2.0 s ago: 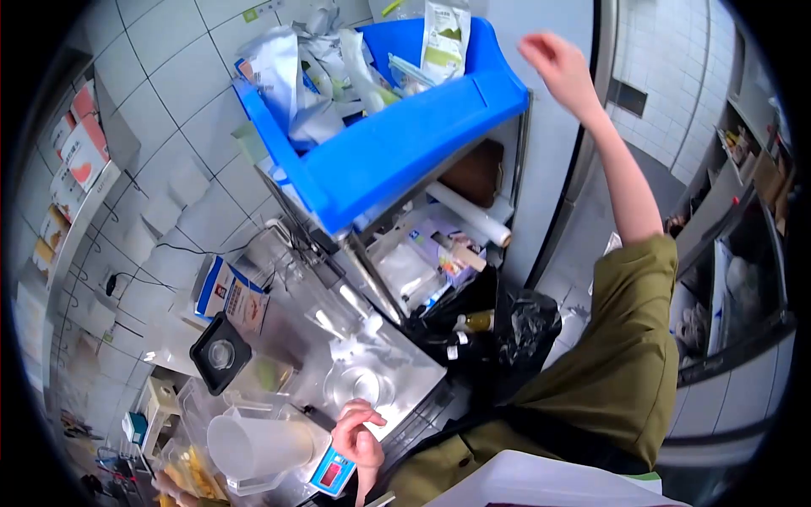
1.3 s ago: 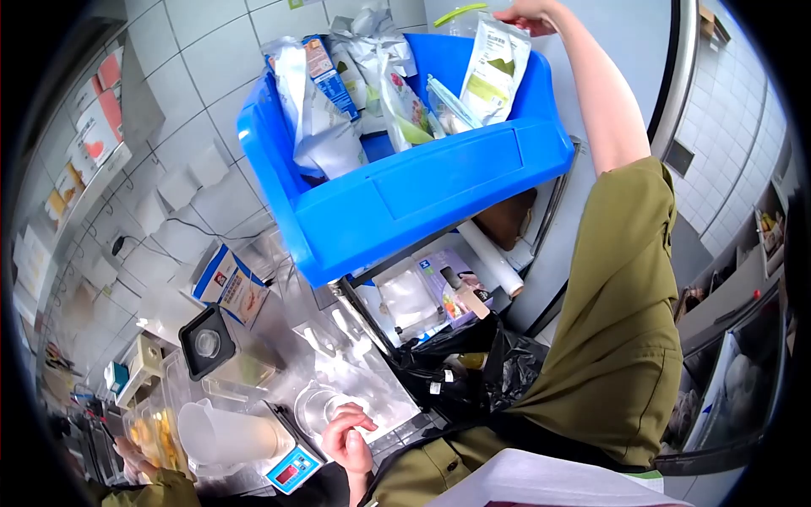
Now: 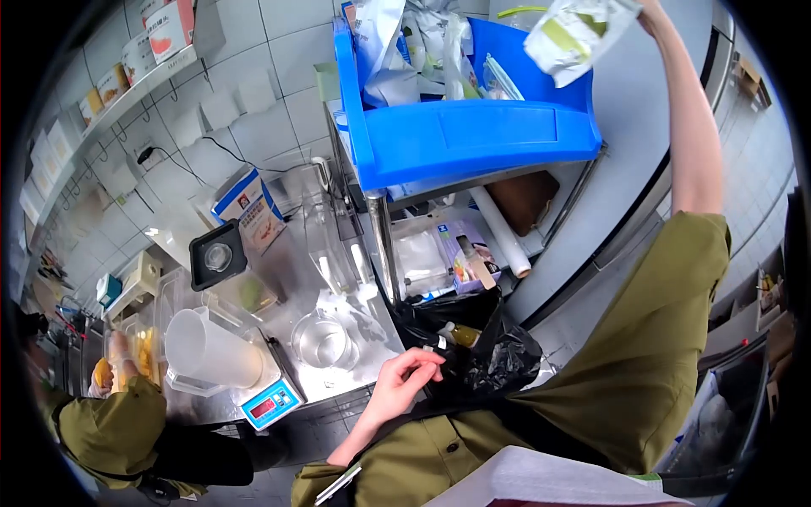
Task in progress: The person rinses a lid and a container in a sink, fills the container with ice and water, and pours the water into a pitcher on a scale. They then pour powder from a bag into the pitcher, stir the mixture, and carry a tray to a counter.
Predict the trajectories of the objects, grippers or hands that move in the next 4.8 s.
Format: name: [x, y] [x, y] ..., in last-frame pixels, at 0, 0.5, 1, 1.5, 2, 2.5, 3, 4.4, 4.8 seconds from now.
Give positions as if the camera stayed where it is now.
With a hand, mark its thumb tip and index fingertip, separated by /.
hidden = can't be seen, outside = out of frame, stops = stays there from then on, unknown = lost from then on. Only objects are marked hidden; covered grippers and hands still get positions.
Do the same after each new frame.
small white and green pouch: [577, 34] [543, 48] [546, 62] [548, 50] stops
large silver-white powder bag: [385, 53] [385, 53] [385, 53] [382, 33] [422, 262] [451, 467] [360, 483] [213, 361] [161, 374]
left hand: [432, 368]/[440, 361] [413, 333]/[421, 328] [409, 336]/[417, 330] [382, 368]/[391, 361] [367, 409]/[375, 404] [419, 485]/[431, 485] outside [256, 411]/[276, 405] unknown
right hand: outside outside [545, 6]/[557, 5] outside outside [445, 474]/[451, 469] [363, 498]/[355, 482] [137, 338]/[139, 332] [135, 334]/[135, 333]

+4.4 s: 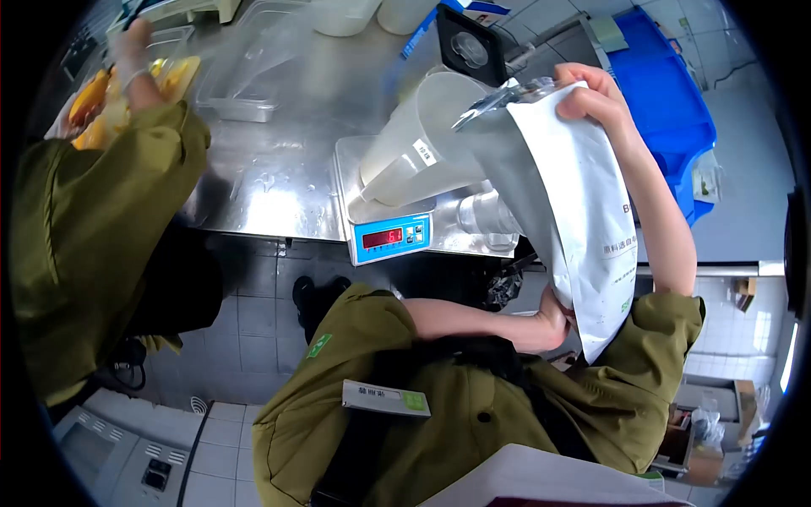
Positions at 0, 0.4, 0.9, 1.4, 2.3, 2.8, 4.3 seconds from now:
large silver-white powder bag: [570, 203] [581, 196] [584, 191] [593, 194] [590, 211] [587, 213] [576, 217]
right hand: [566, 106]/[578, 107] [546, 85]/[562, 94] [535, 74]/[559, 78] [541, 68]/[562, 75] [554, 86]/[574, 102] [568, 84]/[586, 104] [563, 89]/[576, 107]

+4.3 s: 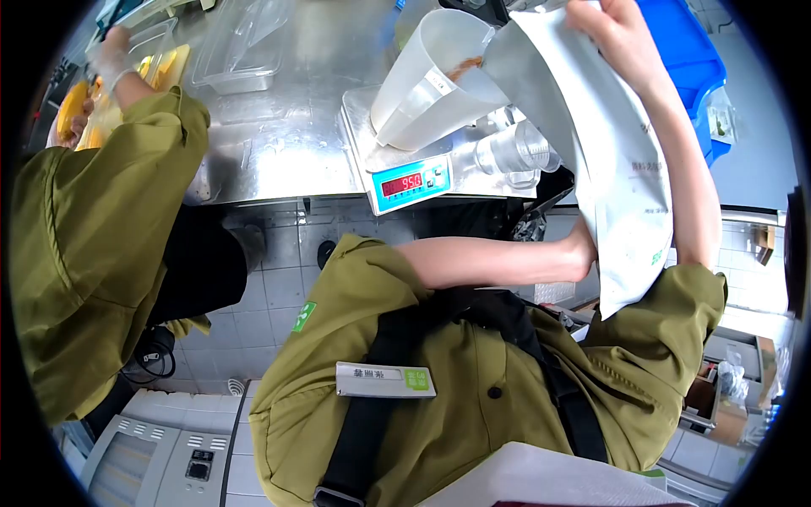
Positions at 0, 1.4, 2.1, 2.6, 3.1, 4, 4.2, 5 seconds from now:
large silver-white powder bag: [598, 146] [586, 135] [597, 118] [603, 144] [576, 172] [599, 325] [601, 341] [620, 374]
left hand: [614, 205]/[636, 212] [596, 201]/[601, 196] [645, 197]/[657, 200] [631, 208]/[643, 208] [522, 213]/[522, 209] [608, 290]/[607, 282] [610, 325]/[605, 319] [624, 367]/[624, 365]
right hand: [569, 8]/[584, 24] [607, 31]/[633, 45] outside/[561, 1] [601, 26]/[626, 40] [660, 183]/[675, 207] [618, 335]/[626, 342] [608, 344]/[616, 349] [619, 370]/[627, 369]

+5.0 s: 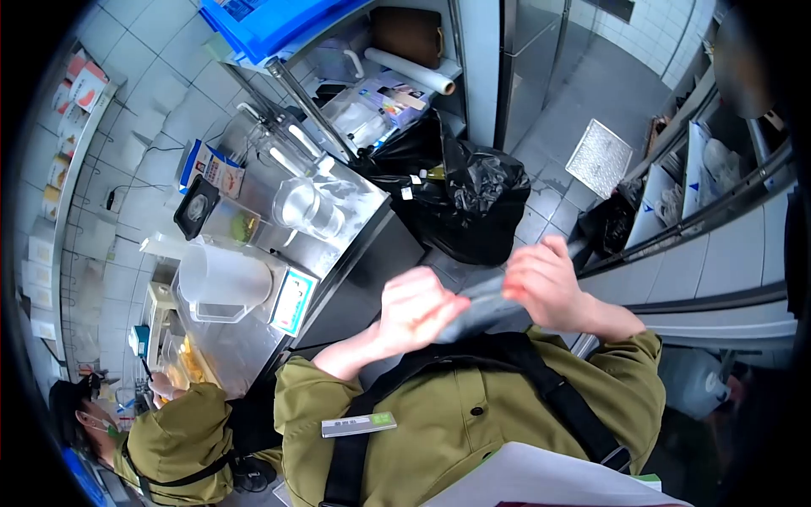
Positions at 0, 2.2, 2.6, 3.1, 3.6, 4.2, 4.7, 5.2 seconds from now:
clear round measuring cup: [308, 209] [308, 209] [302, 216] [297, 242] [273, 240] [276, 215] [285, 201] [284, 197]
narrow clear container with white handle: [286, 124] [286, 124] [286, 124] [286, 124] [286, 125] [296, 146] stops
left hand: [465, 300]/[448, 302] [318, 224]/[315, 226] [297, 232]/[305, 231] [293, 262]/[297, 259] [266, 261]/[271, 259] [250, 228]/[259, 233] [254, 199]/[261, 207] [256, 186]/[260, 199]
right hand: [509, 289]/[512, 279] outside [303, 140]/[300, 143] [269, 167]/[270, 169] [293, 145]/[301, 134] [322, 184]/[327, 181] [336, 188]/[339, 182] unknown

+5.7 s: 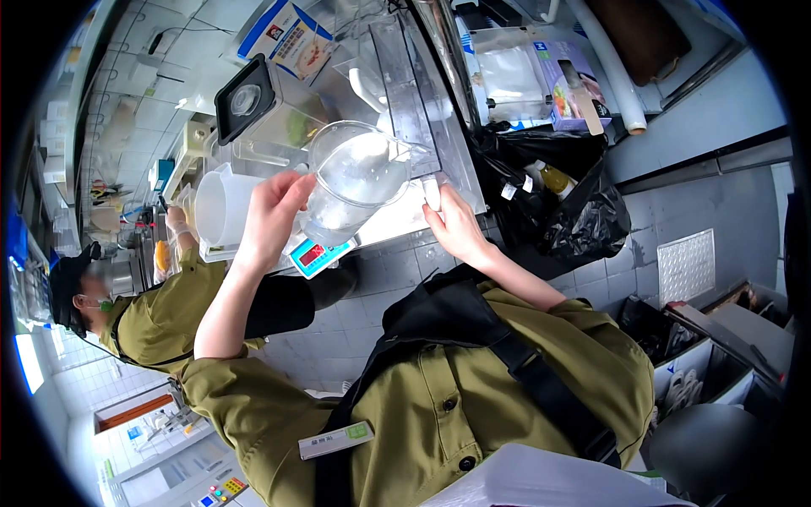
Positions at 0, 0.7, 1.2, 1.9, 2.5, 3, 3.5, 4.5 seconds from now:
clear round measuring cup: [354, 177] [351, 174] [347, 173] [352, 169] [336, 179] stops
left hand: [311, 178]/[306, 204] [314, 171]/[312, 188] [320, 162]/[309, 183] [330, 149]/[309, 169] [333, 142]/[308, 164] [336, 139]/[311, 157] [342, 131]/[313, 152] [322, 154]/[308, 173]

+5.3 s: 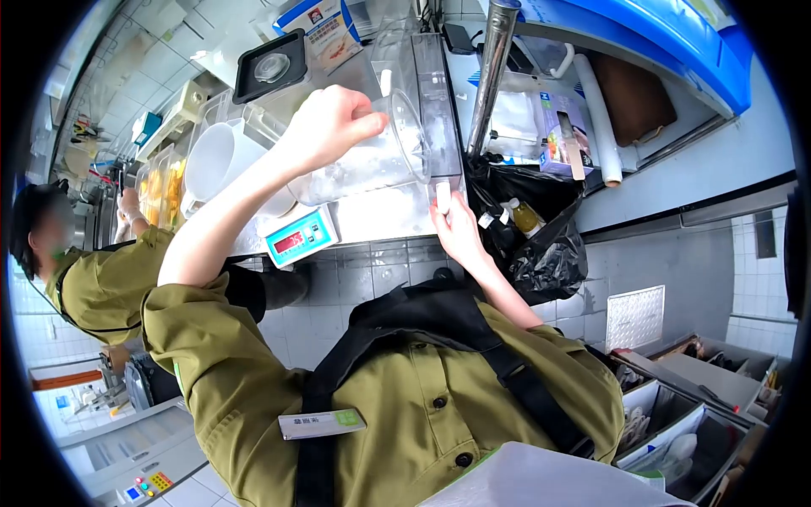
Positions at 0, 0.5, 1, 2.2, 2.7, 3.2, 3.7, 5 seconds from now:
clear round measuring cup: [365, 155] [375, 143] [360, 153] [339, 155] [336, 160] [326, 148] [341, 145] [391, 115]
narrow clear container with white handle: [435, 117] [438, 113] [434, 114] [418, 127] [426, 128] [428, 126] [432, 129] [442, 138]
left hand: [382, 122]/[355, 129] [404, 113]/[381, 114] [322, 145]/[317, 162] [317, 176]/[322, 188] [309, 169]/[316, 180] [298, 165]/[308, 174] [306, 162]/[313, 177] [473, 92]/[453, 80]

